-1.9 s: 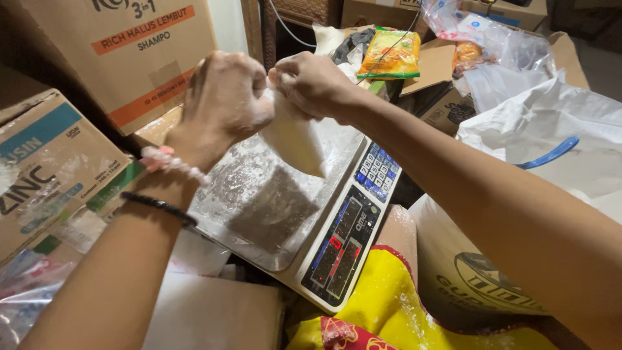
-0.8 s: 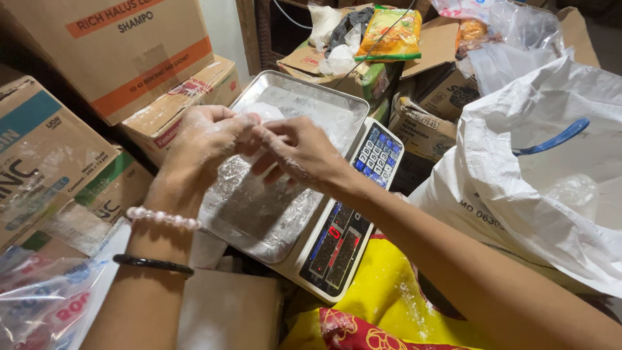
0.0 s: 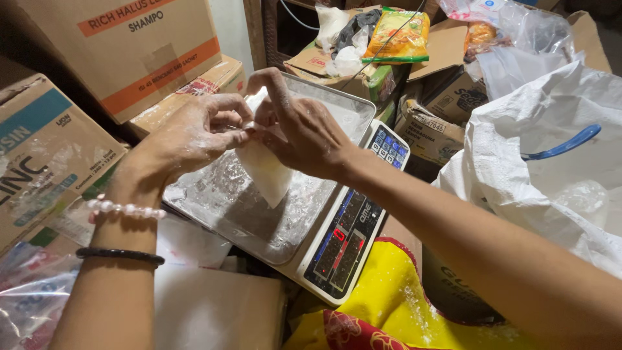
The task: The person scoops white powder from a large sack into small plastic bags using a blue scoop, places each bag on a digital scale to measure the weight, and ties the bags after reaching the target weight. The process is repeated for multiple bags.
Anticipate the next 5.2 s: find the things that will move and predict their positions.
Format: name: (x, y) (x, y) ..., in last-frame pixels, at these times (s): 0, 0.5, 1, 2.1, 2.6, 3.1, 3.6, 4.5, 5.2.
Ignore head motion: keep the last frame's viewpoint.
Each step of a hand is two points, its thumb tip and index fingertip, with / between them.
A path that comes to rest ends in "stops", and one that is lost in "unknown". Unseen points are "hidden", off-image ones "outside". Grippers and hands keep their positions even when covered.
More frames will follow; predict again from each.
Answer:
small plastic bag full of white powder: (265, 165) (268, 165) (265, 168) (277, 162) (276, 165) (271, 157) (272, 157) (279, 147) (280, 155)
left hand: (243, 142)/(252, 131) (249, 126)/(251, 123) (248, 122)/(248, 124) (245, 112)/(256, 112) (257, 107)/(258, 116) (257, 118)/(268, 106) (264, 113)/(276, 107) (267, 110)/(269, 104) (223, 104)/(241, 106)
right hand: (256, 129)/(255, 87) (259, 119)/(257, 114) (259, 117)/(256, 115) (264, 109)/(257, 102) (260, 122)/(274, 118) (271, 105)/(269, 103) (266, 98)/(267, 95) (278, 74)/(272, 89) (326, 121)/(294, 141)

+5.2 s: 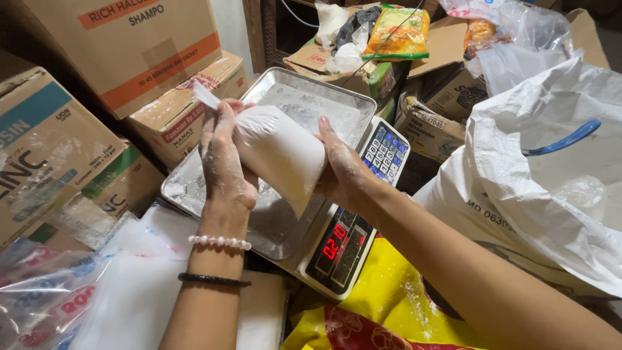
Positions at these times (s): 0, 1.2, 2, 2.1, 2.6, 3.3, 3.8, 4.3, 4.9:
small plastic bag full of white powder: (278, 154) (402, 181) (571, 237) (596, 251) outside outside hidden hidden hidden
left hand: (220, 103)/(238, 105) (360, 110)/(389, 115) (538, 157)/(569, 168) (569, 169)/(594, 181) outside outside outside outside outside
right hand: (324, 119)/(293, 140) (473, 166)/(419, 164) outside/(598, 233) outside outside outside outside outside outside

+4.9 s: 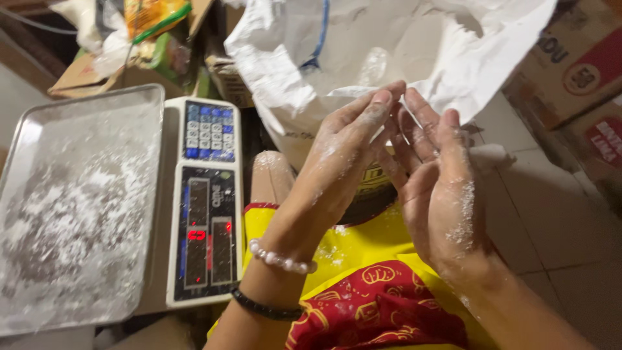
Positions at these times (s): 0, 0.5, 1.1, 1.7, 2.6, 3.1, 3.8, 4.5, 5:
clear plastic bag: hidden hidden outside outside outside (41, 325) (13, 274) (68, 207) (101, 203)
left hand: (383, 99)/(403, 91) (155, 201)/(185, 168) outside outside outside outside (1, 235)/(31, 274) (42, 229)/(48, 221) (49, 200)/(86, 189)
right hand: (455, 115)/(405, 92) (226, 195)/(198, 178) outside outside outside outside/(42, 168) (26, 278)/(15, 247) (121, 180)/(115, 170) (142, 150)/(144, 161)

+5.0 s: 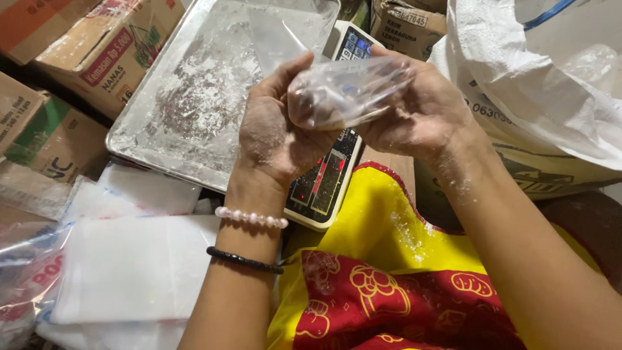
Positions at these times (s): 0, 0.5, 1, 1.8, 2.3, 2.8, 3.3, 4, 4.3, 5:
clear plastic bag: (335, 83) (381, 82) (385, 56) (456, 89) (597, 68) outside outside outside outside outside
clear plastic scoop: (595, 69) (595, 69) (595, 69) (595, 69) hidden hidden hidden outside outside outside
left hand: (301, 58)/(323, 64) (336, 58)/(346, 44) (393, 64)/(369, 39) (424, 90)/(447, 58) (508, 57)/(558, 22) outside outside (615, 39)/outside (614, 42)/outside (607, 51)/outside
right hand: (378, 53)/(378, 64) (414, 48)/(392, 57) (410, 91)/(412, 52) (449, 128)/(438, 92) (561, 20)/(573, 19) (558, 76)/(575, 75) (604, 71)/outside outside outside (595, 97)/(603, 92)

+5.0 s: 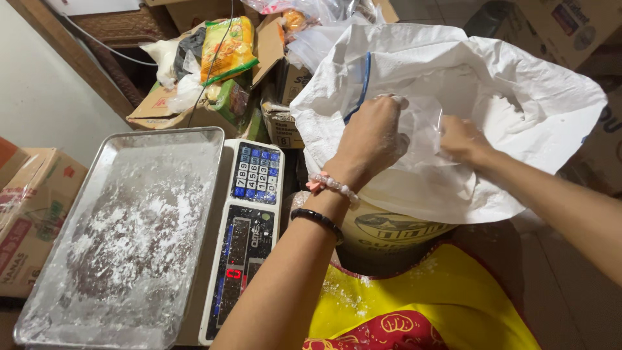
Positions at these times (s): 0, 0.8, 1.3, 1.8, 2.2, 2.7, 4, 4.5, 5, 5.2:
clear plastic bag: (420, 126) (412, 126) (413, 111) (419, 107) (422, 95) (417, 85) (398, 99) (394, 103) (390, 103) (388, 105)
clear plastic scoop: (462, 119) (467, 102) (516, 64) (498, 74) (478, 70) (470, 59) (440, 57) (431, 59) (426, 58) (424, 54)
left hand: (394, 135)/(402, 105) (381, 131)/(390, 108) (390, 113)/(389, 105) (417, 98)/(408, 100) (433, 98)/(419, 98) (424, 88)/(408, 75) (399, 98)/(396, 92) (394, 97)/(389, 88) (393, 99)/(391, 90) (392, 104)/(390, 92)
right hand: (426, 143)/(432, 135) (460, 79)/(472, 70) (553, 20)/(529, 27) (503, 15)/(484, 23) (479, 18)/(461, 22) (473, 14)/(455, 9) (444, 19)/(429, 20) (418, 39)/(425, 26) (431, 28)/(421, 27) (434, 24)/(425, 24)

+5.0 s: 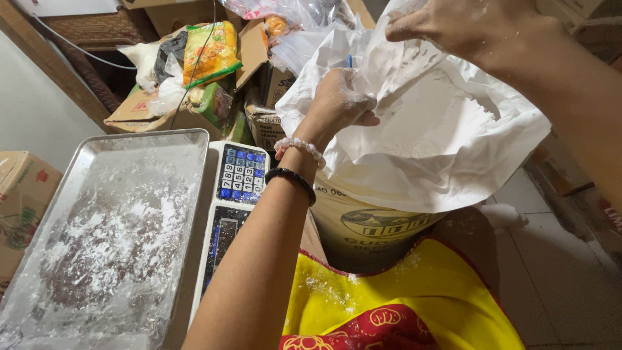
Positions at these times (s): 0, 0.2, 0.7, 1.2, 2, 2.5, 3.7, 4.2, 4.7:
clear plastic bag: (369, 102) (368, 104) (373, 108) (376, 114) (375, 122) (383, 111) (374, 79) (246, 108) (65, 150)
clear plastic scoop: (401, 58) (399, 55) (430, 70) hidden hidden hidden (426, 147) (426, 147) hidden
left hand: (372, 98)/(370, 89) (372, 102)/(369, 92) (368, 107)/(367, 97) (368, 109)/(364, 91) (356, 115)/(348, 123) (366, 106)/(364, 104) outside/(338, 18) unknown
right hand: (405, 32)/(396, 31) (408, 28)/(400, 28) (424, 87)/(437, 49) (395, 104)/(390, 126) (396, 79)/(392, 94) (395, 79)/(396, 80) (456, 7)/outside unknown

